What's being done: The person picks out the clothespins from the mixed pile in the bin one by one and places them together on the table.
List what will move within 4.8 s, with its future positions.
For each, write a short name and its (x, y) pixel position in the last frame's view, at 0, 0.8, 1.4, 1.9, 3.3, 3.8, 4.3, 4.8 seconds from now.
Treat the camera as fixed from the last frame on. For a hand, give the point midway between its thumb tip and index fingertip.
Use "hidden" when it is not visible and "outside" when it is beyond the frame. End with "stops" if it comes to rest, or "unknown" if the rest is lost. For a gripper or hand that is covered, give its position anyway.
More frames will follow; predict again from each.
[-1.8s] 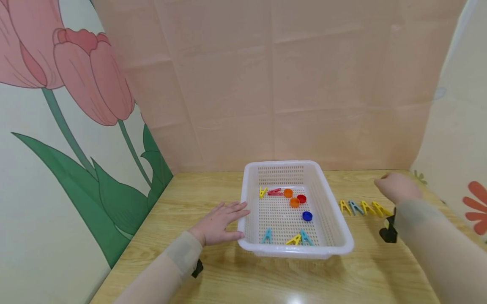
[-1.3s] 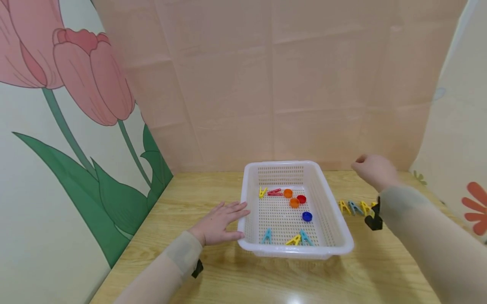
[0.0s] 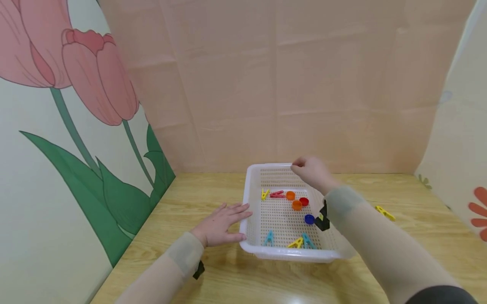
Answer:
light blue clothespin: (269, 238) (269, 238) (269, 238) (269, 238) (274, 233) (278, 226) stops
right hand: (301, 168) (278, 204) (279, 231) (277, 234) (280, 230) (286, 230) stops

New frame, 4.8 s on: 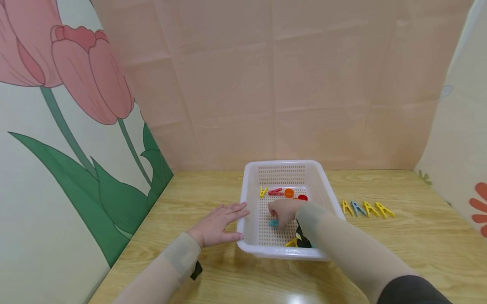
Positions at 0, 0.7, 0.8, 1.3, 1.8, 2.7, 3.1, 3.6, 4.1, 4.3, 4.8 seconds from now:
light blue clothespin: (274, 223) (272, 220) (271, 218) (263, 203) (262, 194) (268, 179) (283, 175) (312, 170) (346, 174) (356, 179) (376, 194)
right hand: (283, 226) (286, 221) (285, 219) (276, 205) (275, 194) (283, 180) (299, 176) (327, 172) (360, 177) (373, 183) (393, 197)

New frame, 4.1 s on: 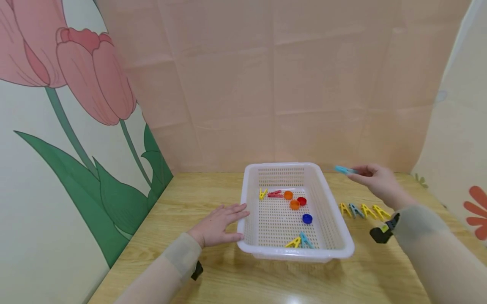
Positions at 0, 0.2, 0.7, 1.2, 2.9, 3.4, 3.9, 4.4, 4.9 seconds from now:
light blue clothespin: (344, 171) (354, 176) (372, 189) (384, 199) hidden hidden (391, 213) stops
right hand: (357, 173) (369, 179) (388, 193) (400, 202) unknown

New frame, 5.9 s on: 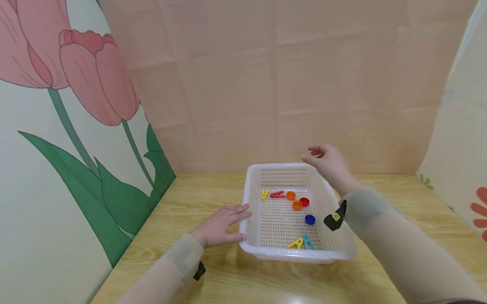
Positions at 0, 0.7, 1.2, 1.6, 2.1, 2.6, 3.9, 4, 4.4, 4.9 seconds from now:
red clothespin: (277, 195) (277, 195) (277, 195) (277, 195) (276, 195) (275, 199) (268, 194) (268, 191) (267, 185) (265, 178)
right hand: (315, 153) (284, 164) (287, 177) (286, 191) (288, 199) (287, 203) (282, 197) (281, 195) (280, 188) (276, 182)

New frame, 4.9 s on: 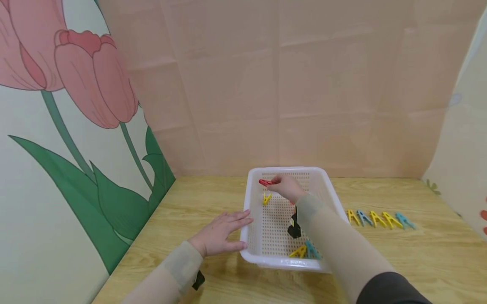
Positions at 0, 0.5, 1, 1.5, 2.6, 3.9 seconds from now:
red clothespin: (266, 183) (266, 180) (263, 181) (264, 181) (294, 171) (359, 184)
right hand: (278, 187) (278, 183) (276, 185) (277, 185) (308, 175) (373, 189)

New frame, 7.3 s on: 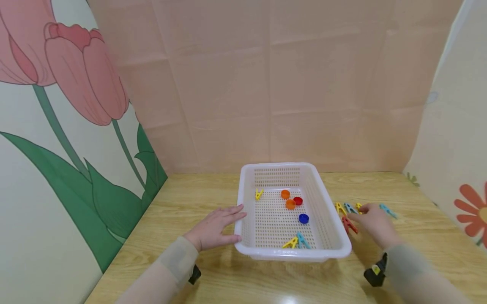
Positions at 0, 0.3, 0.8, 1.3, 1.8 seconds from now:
right hand: (363, 215) (364, 199) (350, 174) (318, 164) (292, 166)

